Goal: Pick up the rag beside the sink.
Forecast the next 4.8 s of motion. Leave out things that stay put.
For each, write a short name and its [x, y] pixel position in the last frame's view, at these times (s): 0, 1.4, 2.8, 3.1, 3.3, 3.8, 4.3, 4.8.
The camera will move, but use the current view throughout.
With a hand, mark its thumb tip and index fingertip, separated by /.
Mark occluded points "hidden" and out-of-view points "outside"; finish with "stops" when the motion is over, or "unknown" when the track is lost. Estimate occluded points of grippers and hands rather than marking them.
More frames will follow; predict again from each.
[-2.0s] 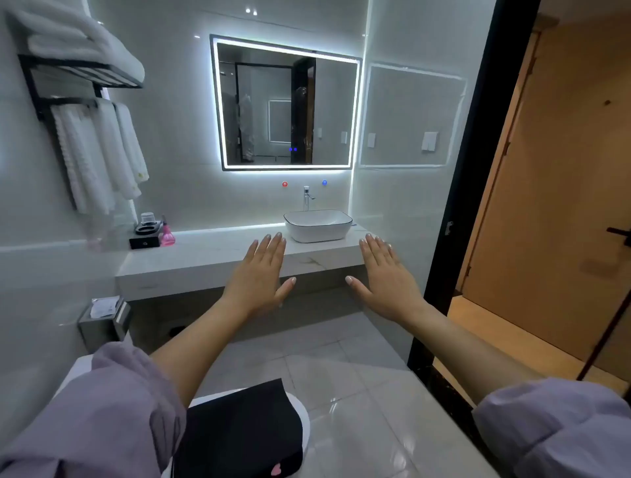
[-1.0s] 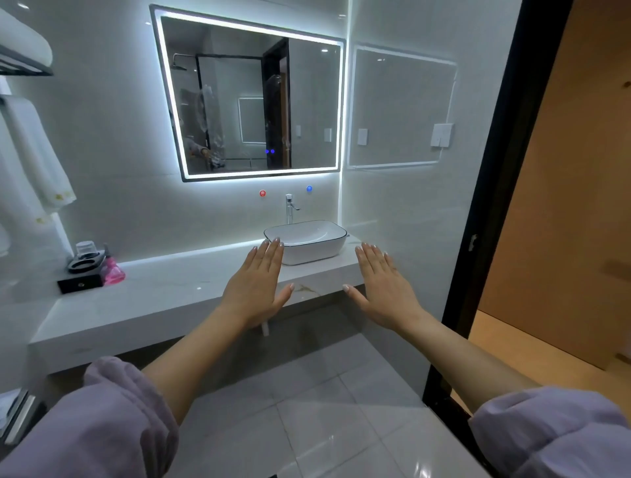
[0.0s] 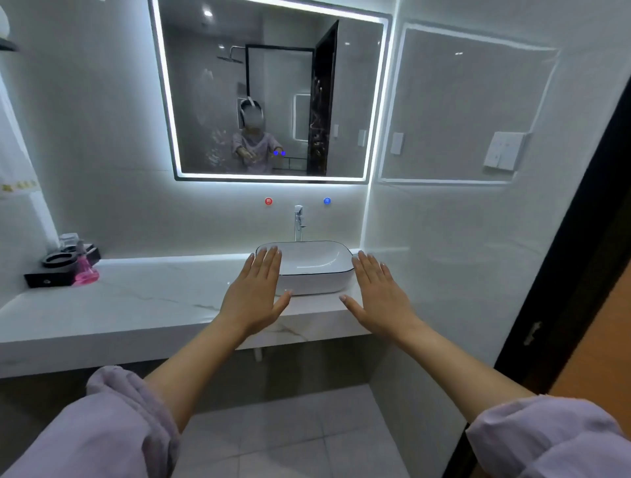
left hand: [291, 286]/[277, 246] [305, 226]/[297, 206] [316, 205]/[309, 192] [325, 210]/[319, 197] [332, 215]/[327, 203] [341, 233]/[336, 224] [346, 250]/[343, 245] [346, 258]/[343, 258]
right hand: [342, 291]/[356, 253] [337, 226]/[346, 210] [333, 205]/[338, 192] [341, 210]/[347, 200] [348, 217]/[355, 208] [357, 238]/[365, 231] [360, 258]/[366, 254] [359, 260]/[366, 257]

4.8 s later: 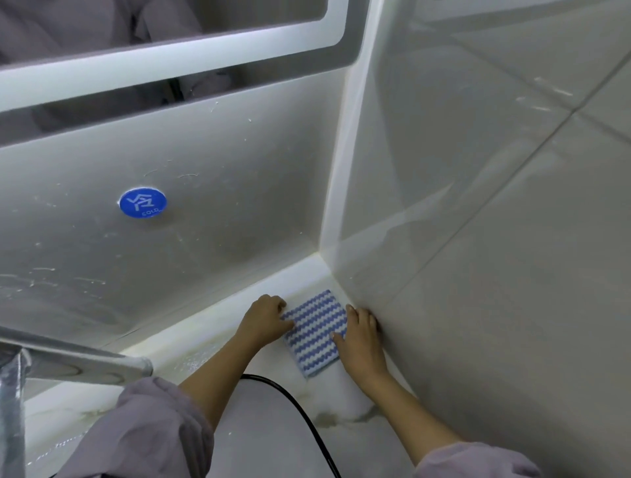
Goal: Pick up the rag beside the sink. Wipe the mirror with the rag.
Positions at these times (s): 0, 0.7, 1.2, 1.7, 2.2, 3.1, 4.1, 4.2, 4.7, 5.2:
blue and white striped rag: [317, 332] [315, 332] [286, 305] [201, 469] outside hidden hidden hidden hidden hidden
left hand: [294, 320]/[284, 311] [296, 325]/[287, 320] [266, 292]/[264, 283] [143, 408]/[150, 392] outside unknown
right hand: [334, 326]/[348, 300] [333, 322]/[335, 326] [308, 291]/[305, 294] [216, 427]/[197, 385] outside unknown

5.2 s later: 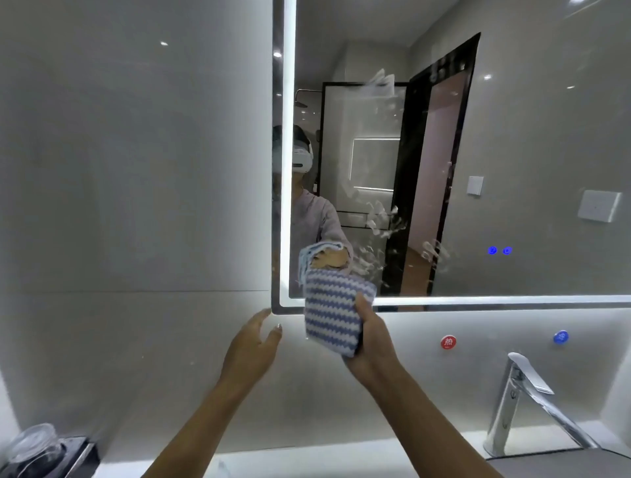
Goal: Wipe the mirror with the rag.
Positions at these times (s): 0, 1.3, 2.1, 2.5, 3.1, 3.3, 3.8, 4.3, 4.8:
blue and white striped rag: [335, 310] [316, 211] [297, 243] [297, 203] [291, 240] [293, 211] [301, 222] [335, 275] [382, 271]
left hand: [277, 323]/[268, 305] [297, 330]/[281, 285] [303, 330]/[282, 283] [306, 330]/[281, 285] [307, 328]/[282, 282] [306, 332]/[281, 286] [306, 330]/[282, 284] [306, 333]/[283, 284] [308, 319]/[281, 286]
right hand: [355, 296]/[336, 295] [294, 230]/[295, 200] [276, 260]/[272, 230] [274, 224]/[274, 192] [274, 260]/[263, 231] [272, 232]/[266, 200] [279, 243]/[275, 213] [316, 290]/[316, 263] [362, 286]/[366, 258]

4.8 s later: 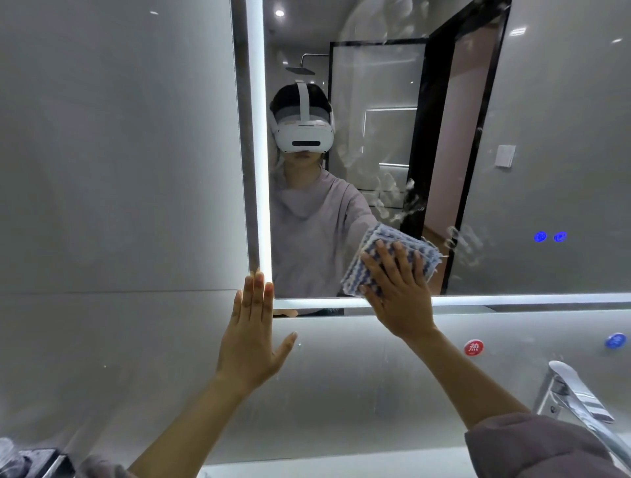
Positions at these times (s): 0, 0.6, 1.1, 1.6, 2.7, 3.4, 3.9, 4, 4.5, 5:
blue and white striped rag: [391, 264] [437, 262] [353, 248] [347, 251] [441, 261] [390, 274] [467, 260] [488, 255] [501, 246] [407, 204]
left hand: [296, 326]/[264, 283] [298, 329]/[264, 283] [300, 333]/[264, 284] [297, 330]/[266, 282] [289, 259]/[256, 218] [289, 252]/[258, 216] stops
right hand: [366, 283]/[370, 247] [412, 271]/[432, 240] [324, 267]/[333, 230] [323, 272]/[322, 236] [420, 282]/[414, 249] [366, 294]/[362, 261] [438, 279]/[441, 244] [461, 272]/[467, 239] [468, 259]/[490, 223] [375, 228]/[380, 188]

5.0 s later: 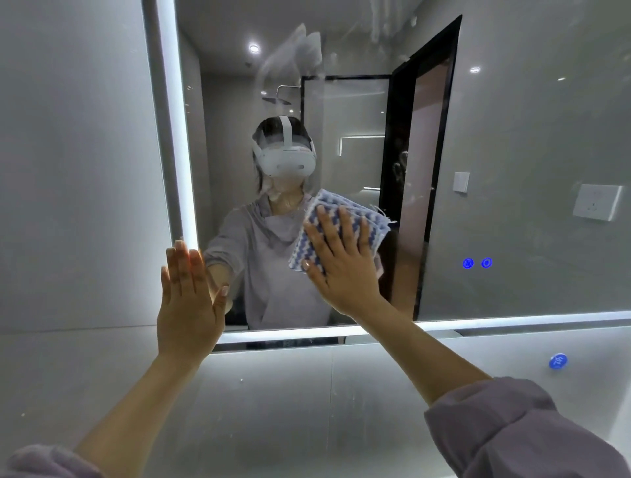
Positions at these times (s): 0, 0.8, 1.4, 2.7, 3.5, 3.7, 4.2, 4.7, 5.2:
blue and white striped rag: [338, 235] [296, 214] [452, 209] [251, 194] [303, 163] [371, 152] [447, 162] [449, 162] [404, 143]
left hand: [226, 285]/[191, 248] [227, 285]/[193, 250] [226, 283]/[192, 250] [226, 284]/[192, 251] [226, 284]/[194, 248] [226, 286]/[195, 252] [228, 284]/[195, 253] [250, 215]/[190, 164] [250, 212]/[192, 167]
right hand: [308, 258]/[313, 219] [267, 237]/[265, 197] [421, 225]/[434, 188] [217, 224]/[215, 178] [271, 190]/[270, 143] [338, 175]/[344, 130] [414, 179]/[428, 141] [414, 179]/[440, 137] [364, 158]/[402, 111]

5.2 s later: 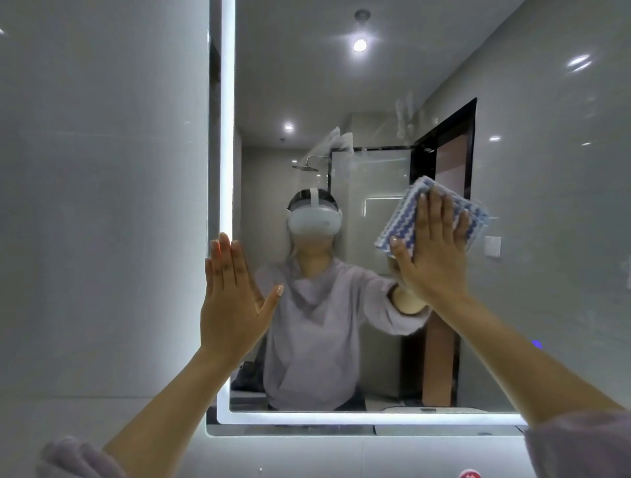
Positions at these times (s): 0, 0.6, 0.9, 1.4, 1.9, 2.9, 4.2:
blue and white striped rag: [432, 223] [284, 189] [292, 188] [448, 191] [479, 212] [481, 249] [319, 154]
right hand: [393, 236]/[428, 193] [250, 216]/[258, 166] [265, 214]/[266, 164] [412, 209]/[426, 166] [443, 219]/[473, 184] [446, 264]/[469, 225] [290, 178]/[292, 132]

